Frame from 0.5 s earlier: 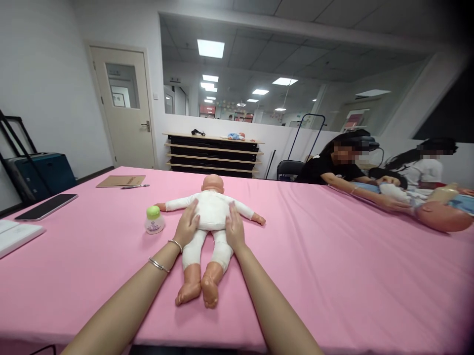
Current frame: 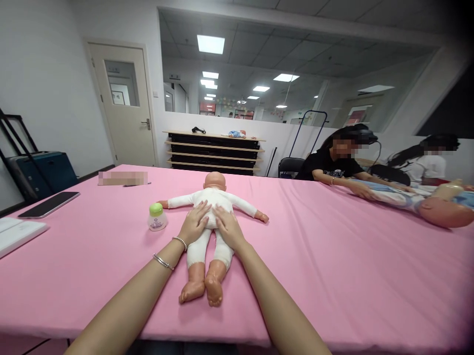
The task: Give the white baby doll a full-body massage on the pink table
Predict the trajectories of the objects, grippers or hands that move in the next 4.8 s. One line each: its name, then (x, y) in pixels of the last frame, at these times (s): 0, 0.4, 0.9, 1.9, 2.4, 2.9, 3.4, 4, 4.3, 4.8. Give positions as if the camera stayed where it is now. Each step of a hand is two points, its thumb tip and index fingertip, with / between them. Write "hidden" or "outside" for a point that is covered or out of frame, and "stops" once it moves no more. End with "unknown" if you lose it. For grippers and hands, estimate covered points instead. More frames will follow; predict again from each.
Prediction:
left hand: (206, 214)/(208, 204) (207, 216)/(208, 203) (205, 213)/(203, 203) (211, 217)/(213, 207) (206, 215)/(209, 208) (216, 196)/(215, 200) (209, 212)/(212, 210) (197, 225)/(204, 218) (196, 225)/(204, 218) (193, 230)/(204, 216)

